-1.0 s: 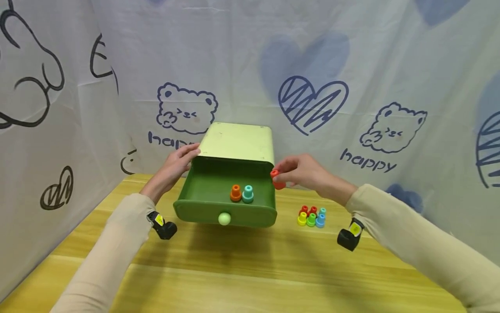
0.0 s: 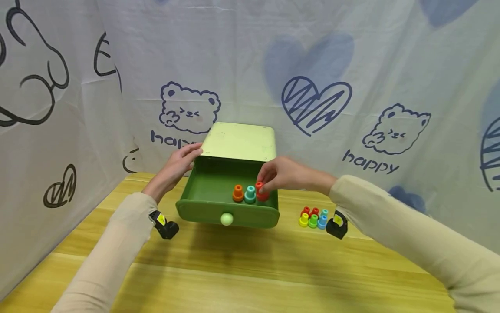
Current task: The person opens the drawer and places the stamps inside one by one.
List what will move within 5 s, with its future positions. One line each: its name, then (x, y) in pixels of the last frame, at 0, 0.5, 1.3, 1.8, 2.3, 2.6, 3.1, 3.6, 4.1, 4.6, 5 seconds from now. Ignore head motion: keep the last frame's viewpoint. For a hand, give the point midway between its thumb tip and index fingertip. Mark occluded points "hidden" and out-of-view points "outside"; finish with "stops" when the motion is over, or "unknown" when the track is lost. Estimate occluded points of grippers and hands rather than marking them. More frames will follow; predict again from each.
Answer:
green drawer with round knob: (229, 197) (229, 197) (229, 197) (229, 197) (229, 197) (229, 196) (229, 196) (230, 192) (231, 185) (232, 177) (233, 174)
right hand: (258, 188) (253, 191) (253, 190) (246, 188) (232, 221) (228, 223) (226, 225) (228, 217) (230, 205) (231, 192) (231, 185)

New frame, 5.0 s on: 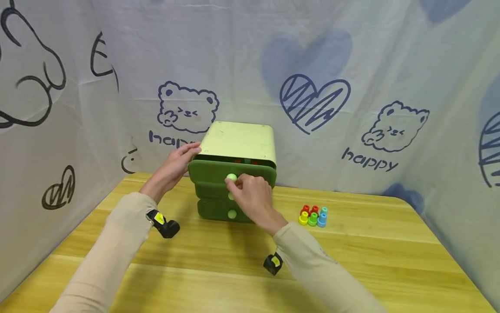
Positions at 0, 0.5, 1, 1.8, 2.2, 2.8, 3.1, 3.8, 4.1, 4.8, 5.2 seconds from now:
green drawer with round knob: (223, 192) (223, 192) (223, 192) (234, 191) (233, 193) (235, 197) (233, 200) (234, 208) (234, 210) (231, 214) (230, 217)
right hand: (230, 185) (231, 180) (232, 176) (232, 201) (232, 202) (232, 209) (230, 214) (228, 225) (230, 228) (228, 235) (227, 240)

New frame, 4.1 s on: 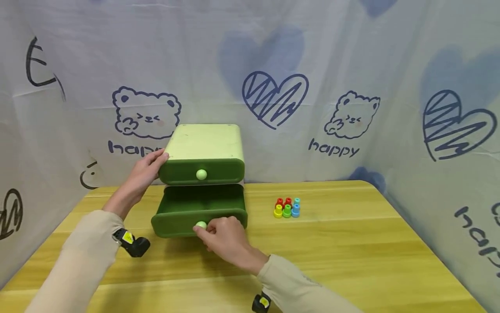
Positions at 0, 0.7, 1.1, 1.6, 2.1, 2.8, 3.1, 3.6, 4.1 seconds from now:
right hand: (201, 232) (199, 239) (198, 245) (200, 248) (214, 239) (271, 197) (288, 192) (292, 198) (290, 205)

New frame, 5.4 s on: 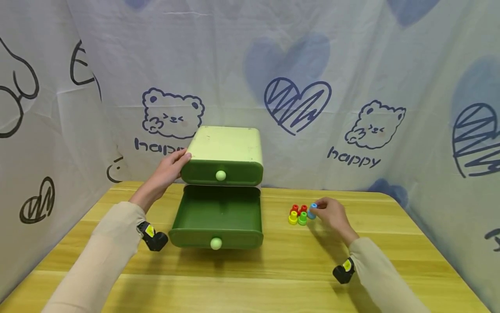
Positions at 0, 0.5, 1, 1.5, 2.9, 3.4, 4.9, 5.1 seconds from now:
blue stamp: (312, 211) (300, 209) (286, 209) (278, 204) (238, 204) (229, 213) (224, 215) (224, 215)
right hand: (308, 206) (295, 204) (282, 203) (274, 198) (235, 200) (226, 208) (242, 195) (251, 192)

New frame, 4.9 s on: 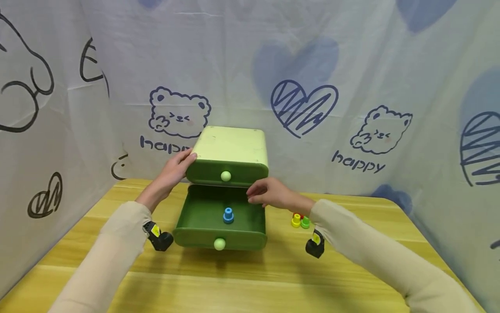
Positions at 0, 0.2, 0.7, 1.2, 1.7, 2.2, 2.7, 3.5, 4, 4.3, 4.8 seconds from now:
green stamp: (305, 223) (305, 223) (305, 223) (305, 223) (305, 223) (306, 223) (307, 222) (302, 217) (292, 215) (285, 212) (275, 209)
right hand: (247, 196) (256, 193) (285, 200) (304, 205) (302, 213) (301, 216) (303, 215) (298, 211) (288, 209) (282, 207) (272, 204)

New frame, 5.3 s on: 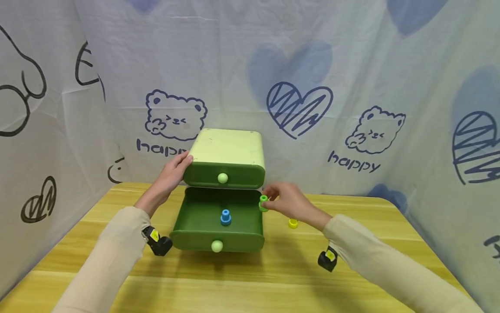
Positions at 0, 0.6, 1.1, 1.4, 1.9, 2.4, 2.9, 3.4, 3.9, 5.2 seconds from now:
green stamp: (264, 203) (249, 210) (242, 216) (236, 218) stops
right hand: (259, 199) (246, 204) (239, 212) (234, 213) (232, 211) (234, 211) (243, 198) (267, 195) (285, 201) (290, 216)

